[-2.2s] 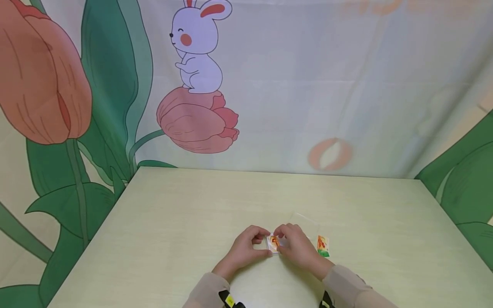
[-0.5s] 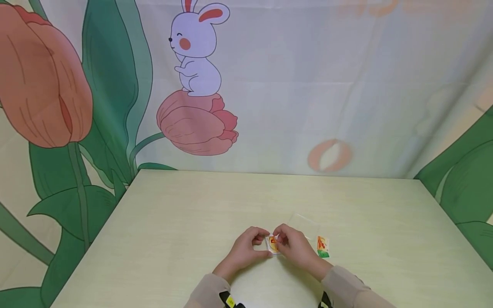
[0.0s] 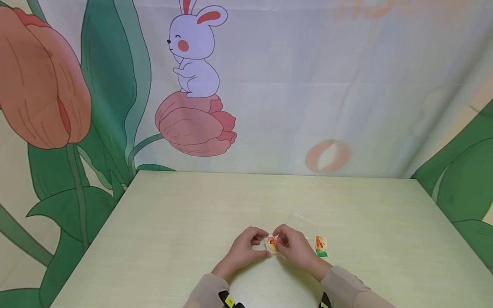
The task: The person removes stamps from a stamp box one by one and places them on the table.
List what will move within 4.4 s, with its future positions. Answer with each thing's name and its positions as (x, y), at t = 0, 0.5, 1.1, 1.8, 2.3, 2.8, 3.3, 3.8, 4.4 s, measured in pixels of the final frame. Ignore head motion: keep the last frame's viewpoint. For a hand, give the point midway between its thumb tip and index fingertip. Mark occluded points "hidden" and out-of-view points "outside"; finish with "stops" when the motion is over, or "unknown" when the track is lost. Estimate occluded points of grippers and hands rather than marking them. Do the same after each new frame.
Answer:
orange and yellow stamp: (273, 245) (273, 244) (277, 243) (285, 242) (295, 242) (302, 244) (307, 247) (312, 246) (318, 245)
right hand: (266, 230) (266, 230) (270, 229) (278, 227) (287, 228) (293, 229) (299, 232) (304, 231) (309, 231)

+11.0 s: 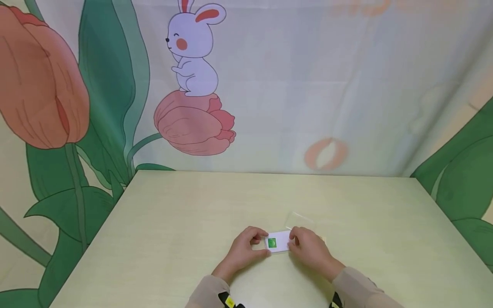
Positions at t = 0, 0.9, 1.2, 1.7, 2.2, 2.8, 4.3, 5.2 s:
right hand: (279, 233) (276, 233) (275, 232) (275, 233) (275, 233) (273, 233) (267, 233) (267, 231)

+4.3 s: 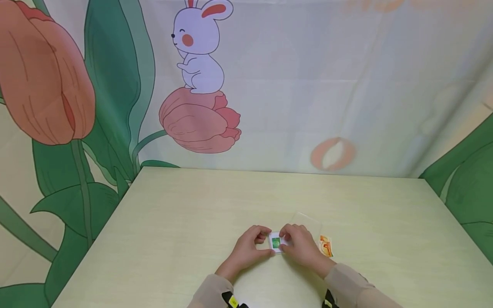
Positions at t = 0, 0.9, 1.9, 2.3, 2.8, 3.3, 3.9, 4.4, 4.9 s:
small green stamp: (276, 243) (276, 244) (297, 230) (315, 229) (327, 233) (337, 242) (336, 247) (336, 247) hidden
right hand: (271, 232) (271, 231) (290, 219) (306, 219) (317, 221) (325, 228) (324, 227) (316, 223) (307, 221)

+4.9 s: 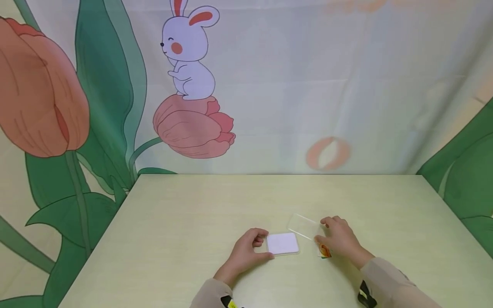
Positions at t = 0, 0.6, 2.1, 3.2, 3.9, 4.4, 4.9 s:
clear plastic box lid: (304, 227) (304, 226) (303, 224) (300, 226) (294, 233) stops
right hand: (305, 222) (303, 222) (299, 227) (297, 223) (293, 228) stops

